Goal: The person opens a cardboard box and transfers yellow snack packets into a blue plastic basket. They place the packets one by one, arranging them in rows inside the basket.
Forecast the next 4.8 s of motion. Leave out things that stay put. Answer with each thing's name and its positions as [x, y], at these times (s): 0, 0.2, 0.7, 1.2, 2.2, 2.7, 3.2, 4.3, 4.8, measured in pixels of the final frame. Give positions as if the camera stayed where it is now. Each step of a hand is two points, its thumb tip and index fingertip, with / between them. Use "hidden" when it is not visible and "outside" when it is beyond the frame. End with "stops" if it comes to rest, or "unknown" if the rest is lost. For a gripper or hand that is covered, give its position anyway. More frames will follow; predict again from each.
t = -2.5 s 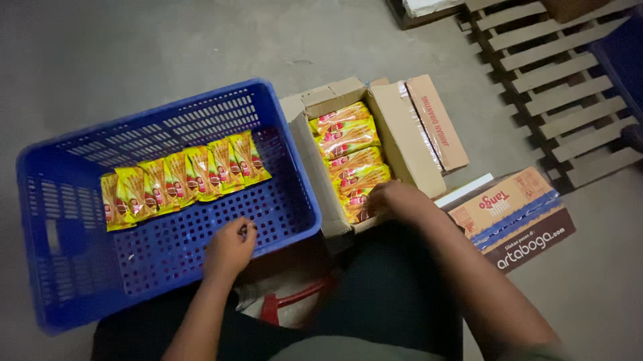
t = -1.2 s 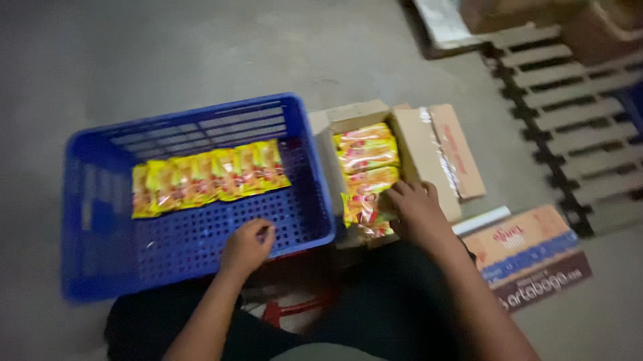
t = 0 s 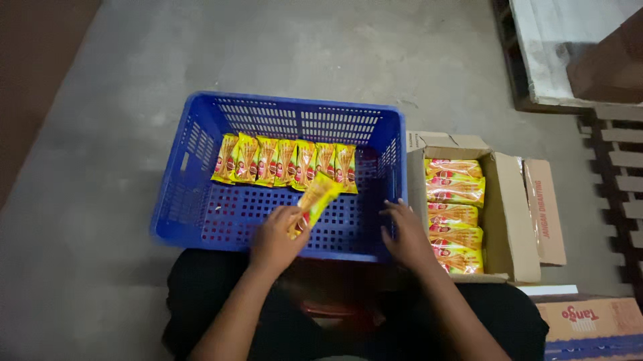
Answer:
yellow snack packet: [313, 204] [306, 181] [359, 160] [364, 164] [365, 162] [364, 164] [364, 169] stops
left hand: [306, 230]/[302, 215] [308, 205]/[297, 191] [362, 171]/[353, 166] [365, 177]/[360, 169] [367, 181]/[373, 162] [367, 180]/[370, 164] [357, 192]/[353, 172] [339, 242]/[336, 242] [341, 235]/[336, 240]
right hand: [382, 230]/[380, 214] [376, 231]/[374, 219] [373, 227]/[373, 222] [375, 223]/[371, 219] [375, 222]/[371, 219] [376, 221]/[372, 219] [376, 226]/[373, 221] [414, 238]/[408, 231] [455, 216]/[452, 176]

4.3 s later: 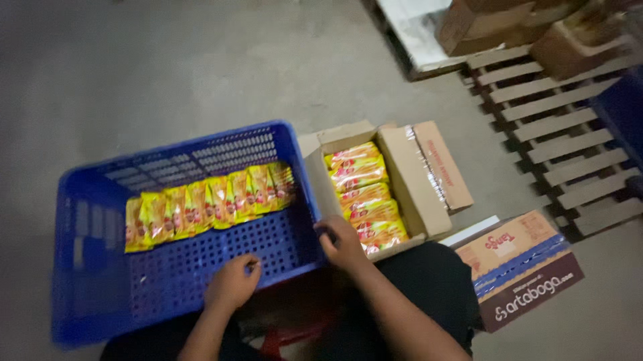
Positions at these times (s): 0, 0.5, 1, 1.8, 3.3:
yellow snack packet: [359, 173] [359, 173] [354, 173] [315, 228] [140, 247]
left hand: [259, 264]/[259, 265] [260, 257]/[259, 263] [259, 255]/[257, 263] [255, 262]/[254, 255] [148, 265]/[133, 261]
right hand: [326, 233]/[318, 228] [364, 197]/[348, 162] [359, 191]/[344, 167] [330, 246]/[318, 218] [305, 249]/[293, 236]

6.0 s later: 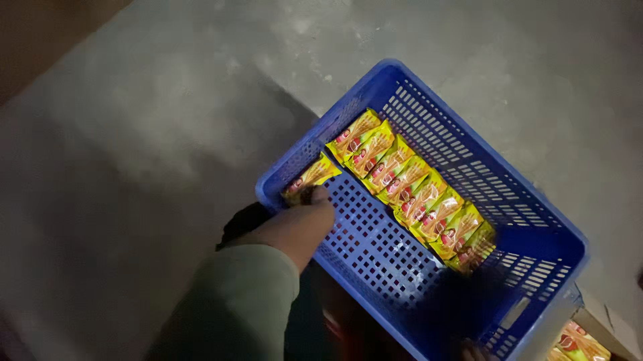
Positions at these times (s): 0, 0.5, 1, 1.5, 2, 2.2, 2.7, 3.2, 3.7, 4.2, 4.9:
yellow snack packet: [310, 178] [318, 175] [314, 182] [317, 183] [316, 182] [308, 156] stops
yellow snack packet: [583, 343] [583, 343] [583, 343] [583, 343] [583, 343] [583, 343] [583, 343] [583, 343] [583, 343] [547, 298] [543, 303]
left hand: [322, 200]/[317, 200] [318, 204]/[320, 199] [308, 192]/[306, 191] [316, 192]/[313, 187] [341, 185]/[331, 181] [352, 198]/[353, 198] [396, 292]/[396, 288] [435, 321]/[429, 316] [431, 315]/[426, 312] [436, 318]/[431, 318] [442, 326]/[436, 325]

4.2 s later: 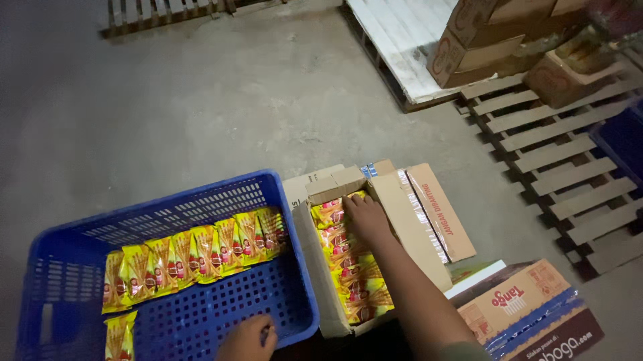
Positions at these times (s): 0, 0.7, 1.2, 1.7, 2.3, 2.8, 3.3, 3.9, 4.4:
yellow snack packet: [339, 210] [338, 216] [347, 245] [292, 321] [235, 333] [124, 328] [151, 333] [157, 329] [161, 331]
left hand: [272, 330]/[273, 334] [274, 332]/[272, 336] [272, 336]/[269, 338] outside/[269, 334] outside/[197, 360] [97, 356]/[96, 357] [132, 348]/[127, 338] [138, 349]/[146, 344] outside/[159, 328]
right hand: [350, 217]/[344, 199] [349, 239]/[347, 213] [352, 272]/[348, 238] [320, 340]/[307, 313] [237, 354]/[231, 336] [283, 316]/[275, 305] [285, 314]/[280, 305] [286, 315]/[278, 305] [292, 314]/[283, 302]

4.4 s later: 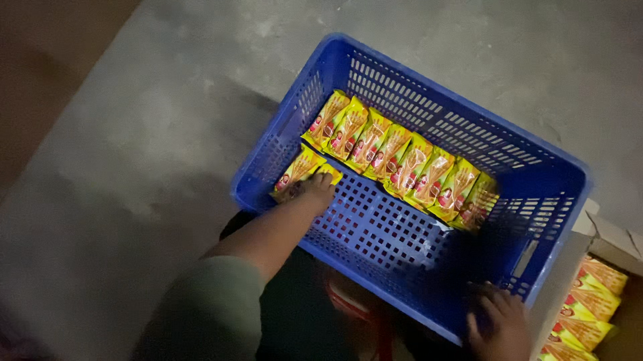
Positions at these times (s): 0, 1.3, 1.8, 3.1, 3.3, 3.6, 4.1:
left hand: [313, 214]/[331, 188] [323, 202]/[311, 194] [318, 202]/[313, 192] [366, 252]/[365, 236] [395, 273]/[393, 263] [421, 293]/[413, 280] [428, 298]/[416, 287]
right hand: [469, 314]/[470, 295] [471, 314]/[469, 291] [472, 311]/[467, 297] [473, 310]/[478, 291] [478, 310]/[480, 292] [482, 335]/[486, 326] outside

